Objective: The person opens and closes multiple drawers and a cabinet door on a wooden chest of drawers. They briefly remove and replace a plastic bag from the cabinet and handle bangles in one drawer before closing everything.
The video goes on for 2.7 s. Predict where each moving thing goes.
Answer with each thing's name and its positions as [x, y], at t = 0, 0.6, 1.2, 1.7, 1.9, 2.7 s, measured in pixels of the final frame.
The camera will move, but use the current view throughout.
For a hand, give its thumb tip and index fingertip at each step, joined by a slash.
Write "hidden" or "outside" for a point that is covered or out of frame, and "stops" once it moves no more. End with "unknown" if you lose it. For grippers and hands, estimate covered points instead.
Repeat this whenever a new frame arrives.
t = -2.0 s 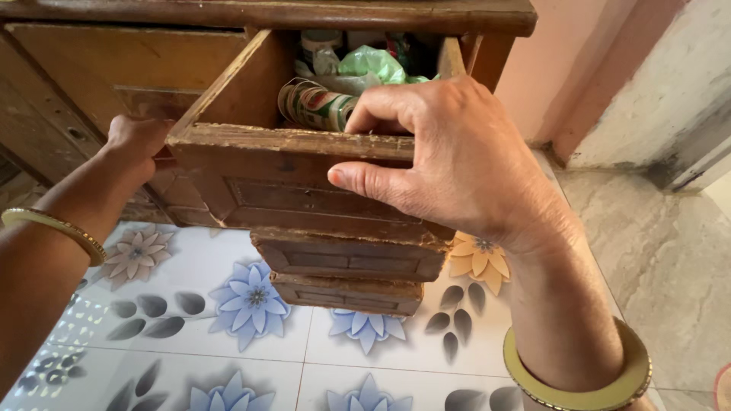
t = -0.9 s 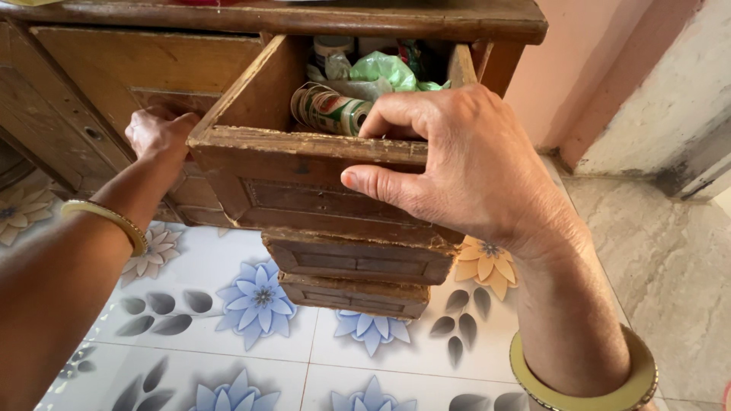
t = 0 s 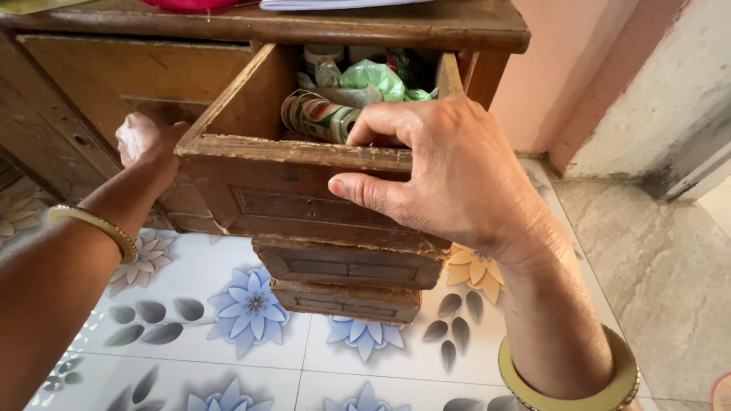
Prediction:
large wooden bangle drawer: [145, 105] [145, 107] [146, 106] [143, 106] [144, 107] [191, 124]
right hand: [338, 188]/[362, 152] [336, 190]/[363, 154] [336, 190]/[363, 159] [335, 192]/[363, 150] [333, 198]/[363, 143] [55, 353]/[37, 255]

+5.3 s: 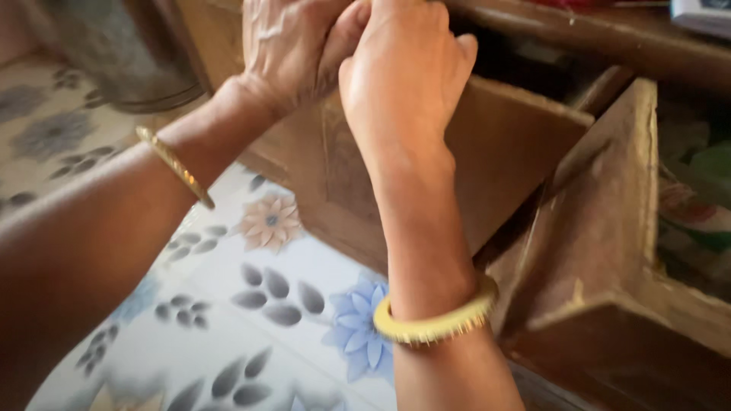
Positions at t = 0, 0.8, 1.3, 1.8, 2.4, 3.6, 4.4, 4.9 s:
large wooden bangle drawer: [383, 171] [260, 150] [273, 163] [310, 189] [301, 201] [281, 201] stops
right hand: [373, 46]/[364, 35] [301, 101]/[284, 57] [387, 144]/[390, 124] [457, 200]/[451, 170] [428, 221]/[434, 180] [546, 180]/[516, 144] [488, 283]/[436, 234] [479, 232]/[457, 225]

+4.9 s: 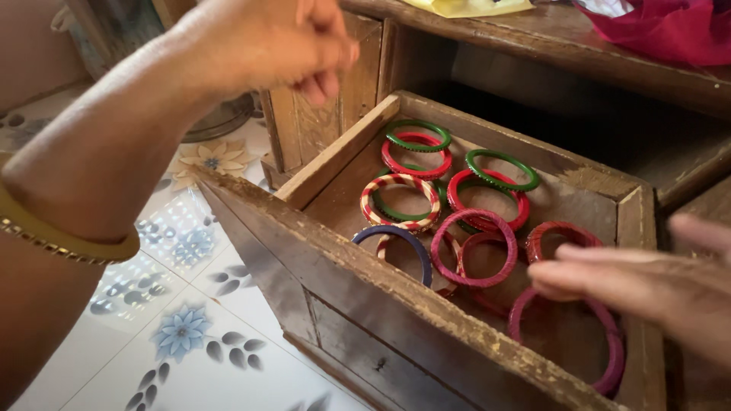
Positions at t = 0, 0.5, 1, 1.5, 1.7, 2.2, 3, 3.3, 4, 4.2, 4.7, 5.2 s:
large wooden bangle drawer: [445, 268] [440, 271] [443, 274] [448, 267] [447, 256] [373, 235] stops
left hand: [358, 48]/[346, 68] [362, 104]/[348, 122] [324, 105]/[309, 108] [292, 103]/[271, 95] [288, 98]/[259, 88] [317, 78]/[284, 41] [344, 67]/[335, 70] unknown
right hand: [590, 283]/[552, 271] [541, 408]/[521, 291] [568, 406]/[524, 308] [556, 378]/[516, 283] [484, 346]/[470, 260] outside/[247, 380] [209, 362]/[199, 342] [134, 349]/[126, 297] [93, 117]/[147, 106] [95, 98]/[135, 88] [145, 39]/[160, 28] [187, 42]/[204, 33]

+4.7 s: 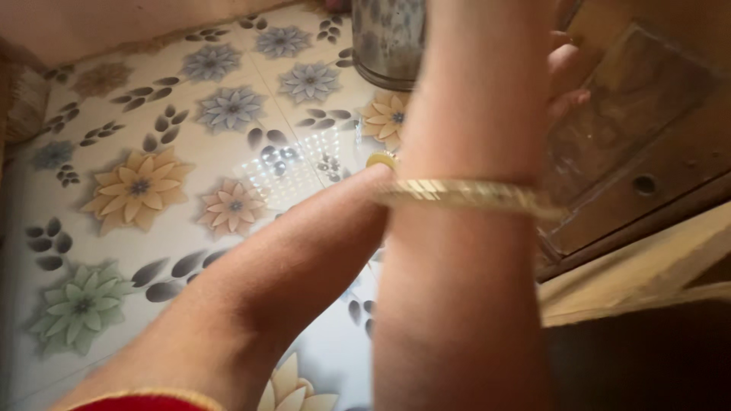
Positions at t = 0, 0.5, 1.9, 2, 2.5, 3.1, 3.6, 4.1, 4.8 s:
wooden cabinet door: [611, 126] [611, 126] [622, 112] [624, 112] [617, 110] [584, 101] [534, 69] [483, 45] [456, 44]
left hand: [535, 99]/[522, 82] [564, 104]/[551, 97] [721, 125]/[711, 147] [722, 126]/[712, 149] [689, 141]/[676, 161] [574, 157]/[562, 177] [485, 131]/[471, 148] [438, 129]/[429, 106] [399, 68]/[383, 56]
right hand: [498, 1]/outside [535, 12]/[560, 1] [611, 151]/[727, 132] [609, 162]/outside [603, 178]/outside [607, 163]/outside [483, 108]/[550, 67] [425, 108]/[481, 56] [438, 136]/[462, 99]

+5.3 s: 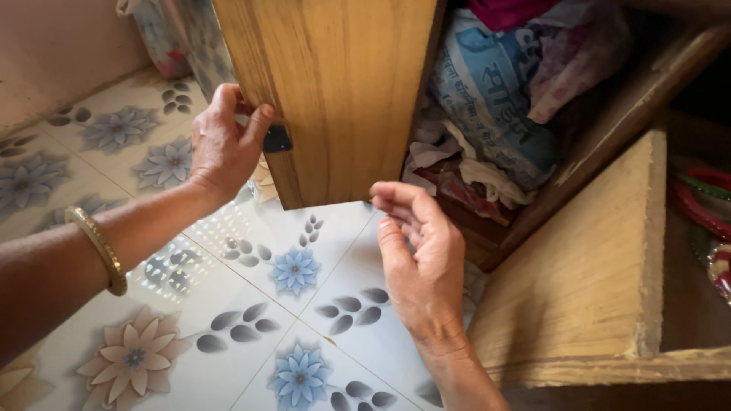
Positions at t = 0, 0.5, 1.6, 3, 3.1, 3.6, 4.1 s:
left hand: [268, 108]/[250, 104] [267, 100]/[252, 98] [270, 100]/[252, 100] [320, 43]/outside [352, 60]/[357, 20] [495, 127]/[524, 70] [500, 123]/[525, 72]
right hand: [383, 220]/[378, 188] [365, 225]/[359, 216] [379, 218]/[371, 203] [410, 211]/[417, 193] [415, 214]/[423, 198] [428, 232]/[430, 215] [435, 228]/[439, 208]

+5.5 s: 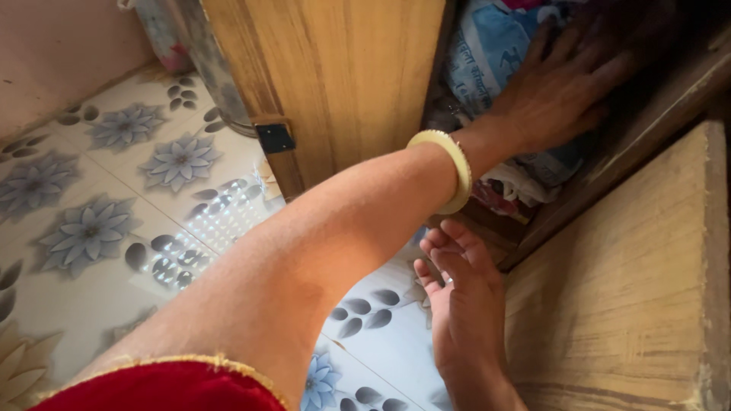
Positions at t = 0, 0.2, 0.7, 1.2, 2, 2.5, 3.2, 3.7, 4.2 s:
blue and white printed plastic bag: [508, 80] [514, 80] [513, 83] [519, 91] [517, 90] [518, 86] [525, 83] [521, 81] [519, 78]
left hand: [598, 110]/[640, 49] [601, 114]/[654, 36] [604, 105]/[635, 59] [564, 8]/outside [577, 49]/outside [572, 75]/[579, 34] [497, 97]/[533, 37] [491, 110]/[529, 57] [487, 144]/[498, 125]
right hand: [442, 248]/[444, 223] [451, 247]/[452, 226] [454, 249]/[455, 229] [452, 249]/[456, 227] [450, 249]/[455, 229] [448, 241]/[456, 223] [466, 170]/[467, 163] [515, 146]/[491, 124] [507, 163]/[495, 139]

